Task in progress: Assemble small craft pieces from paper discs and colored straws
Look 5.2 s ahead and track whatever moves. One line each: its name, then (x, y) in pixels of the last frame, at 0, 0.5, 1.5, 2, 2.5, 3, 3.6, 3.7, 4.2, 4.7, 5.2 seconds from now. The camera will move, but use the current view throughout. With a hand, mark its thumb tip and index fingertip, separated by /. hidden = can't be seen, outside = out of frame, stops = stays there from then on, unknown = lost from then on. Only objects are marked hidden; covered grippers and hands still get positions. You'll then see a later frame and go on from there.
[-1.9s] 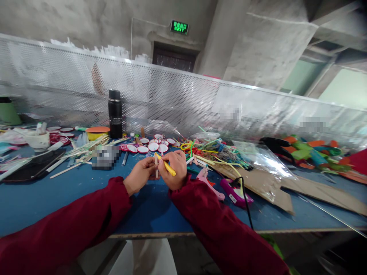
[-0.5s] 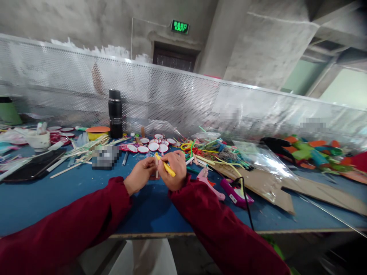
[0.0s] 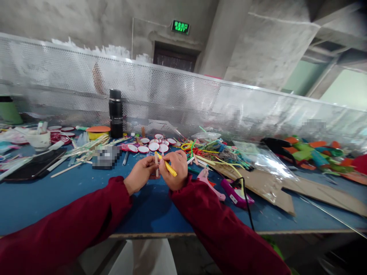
yellow craft knife: (167, 166) (169, 162) (174, 160) (172, 161) (171, 160) (169, 164) stops
short pale stick: (157, 167) (154, 160) (162, 155) (159, 156) (151, 156) (154, 163) stops
left hand: (164, 165)/(164, 162) (160, 157)/(156, 160) (146, 158)/(146, 153) (157, 157)/(161, 159) (154, 154)/(152, 161) (159, 161)/(157, 164) (161, 162)/(157, 168) stops
right hand: (163, 159)/(163, 162) (162, 156)/(159, 153) (163, 158)/(167, 153) (159, 161)/(164, 156) (165, 157)/(164, 152) (164, 160)/(164, 159) (163, 161)/(162, 162) stops

